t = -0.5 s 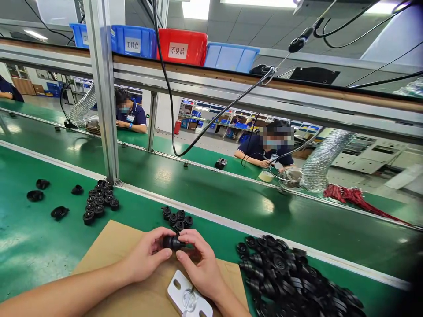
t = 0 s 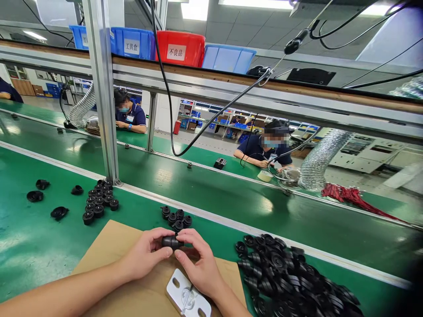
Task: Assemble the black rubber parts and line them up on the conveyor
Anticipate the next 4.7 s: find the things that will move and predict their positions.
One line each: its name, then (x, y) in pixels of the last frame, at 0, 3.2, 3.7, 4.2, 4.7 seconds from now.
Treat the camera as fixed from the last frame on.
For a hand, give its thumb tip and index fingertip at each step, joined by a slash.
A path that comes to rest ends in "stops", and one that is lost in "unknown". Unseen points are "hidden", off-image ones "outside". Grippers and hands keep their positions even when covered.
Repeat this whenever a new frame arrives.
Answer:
black rubber cap: (178, 242) hidden (187, 233) (183, 224) (183, 224)
black cylindrical rubber body: (168, 242) hidden (186, 239) (183, 230) (183, 230)

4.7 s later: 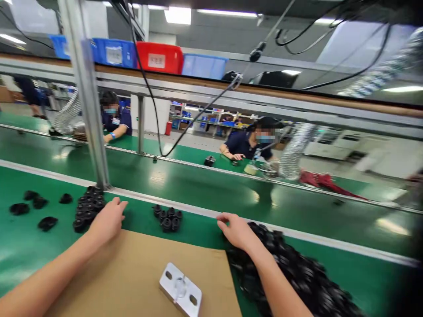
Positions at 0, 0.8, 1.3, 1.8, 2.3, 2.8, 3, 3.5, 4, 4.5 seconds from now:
black cylindrical rubber body: hidden (152, 246) (158, 241) (165, 236) stops
black rubber cap: hidden hidden (204, 219) (180, 231) (175, 232) (175, 235) stops
left hand: (120, 213)/(125, 209) (156, 250)/(160, 240) unknown
right hand: (221, 222)/(216, 222) (209, 238)/(214, 235) (189, 226)/(192, 216) (176, 236)/(177, 222) (175, 239)/(173, 228) (174, 240)/(172, 230) (174, 239)/(172, 230) (173, 240)/(170, 232) (171, 242)/(170, 233) (177, 235)/(171, 228)

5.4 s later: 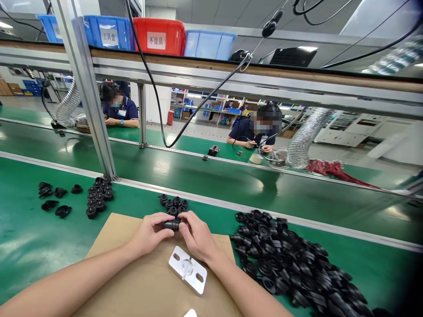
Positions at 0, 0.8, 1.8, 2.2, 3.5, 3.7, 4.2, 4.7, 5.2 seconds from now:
black rubber cap: hidden hidden hidden hidden hidden (192, 217) (183, 220) (180, 222) (177, 225)
left hand: (172, 231)/(176, 220) (171, 230)/(176, 218) (108, 196)/(111, 196) (111, 198)/(112, 198) (178, 230)/(178, 219) (176, 229)/(176, 217) (173, 227)/(176, 217) (173, 230)/(177, 217) (173, 232)/(179, 219)
right hand: (181, 225)/(179, 221) (179, 231)/(175, 221) (230, 211)/(227, 214) (242, 248)/(231, 235) unknown

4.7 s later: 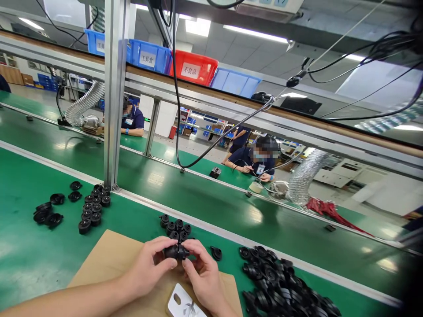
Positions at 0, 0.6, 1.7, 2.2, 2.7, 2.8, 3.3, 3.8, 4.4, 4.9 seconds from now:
black cylindrical rubber body: (172, 253) (171, 255) (169, 260) (172, 262) (176, 265) (174, 260) (171, 259) (172, 262) (173, 260) (175, 260)
black rubber cap: (183, 253) (180, 256) (179, 263) (183, 265) (187, 267) (185, 263) (181, 264) (182, 262) (182, 263) (185, 261)
left hand: (174, 261)/(180, 245) (174, 264)/(181, 247) (175, 269)/(177, 254) unknown
right hand: (186, 258)/(183, 248) (185, 261)/(180, 253) (181, 271)/(174, 256) unknown

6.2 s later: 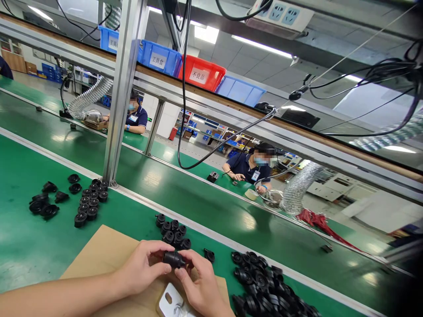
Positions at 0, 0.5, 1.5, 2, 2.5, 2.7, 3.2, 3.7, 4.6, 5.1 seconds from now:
black cylindrical rubber body: (171, 259) (170, 257) (187, 250) (187, 250) hidden hidden hidden hidden hidden hidden
black rubber cap: (181, 262) (178, 256) (189, 245) (189, 245) hidden hidden hidden hidden hidden hidden
black rubber cap: (209, 255) (209, 255) (206, 243) (205, 235) (189, 259) (190, 254) (179, 257) (178, 259) (173, 257) (175, 260)
black cylindrical rubber body: hidden hidden hidden hidden hidden (152, 258) (164, 258) (167, 257) (162, 256) hidden
left hand: (170, 267)/(175, 256) (166, 264)/(174, 251) (140, 214)/(141, 210) (103, 200)/(111, 198) (132, 212)/(137, 209) (151, 264)/(164, 247) (165, 272)/(168, 261) (167, 266)/(175, 254) (165, 264)/(171, 248) unknown
right hand: (178, 268)/(176, 260) (177, 260)/(175, 261) (206, 248)/(208, 253) (209, 229)/(204, 236) (194, 253)/(186, 256) (197, 251)/(187, 245) (181, 261)/(176, 251) (178, 264)/(174, 252) (175, 266)/(173, 253) (160, 271)/(165, 262)

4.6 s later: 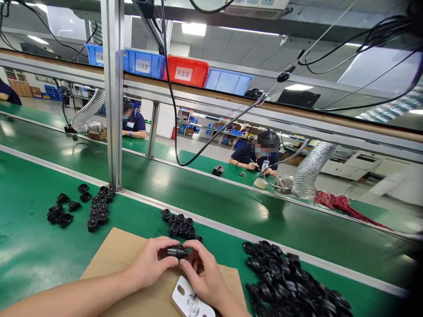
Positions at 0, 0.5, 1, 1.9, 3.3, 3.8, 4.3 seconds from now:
black rubber cap: (183, 253) (186, 255) (188, 258) (192, 246) hidden hidden hidden
black cylindrical rubber body: (173, 253) hidden hidden (183, 242) hidden hidden hidden
black rubber cap: hidden hidden hidden hidden (91, 184) (151, 217) (146, 229)
right hand: (186, 261)/(184, 249) (173, 267)/(178, 258) (180, 269)/(180, 249) (190, 252)/(188, 242) unknown

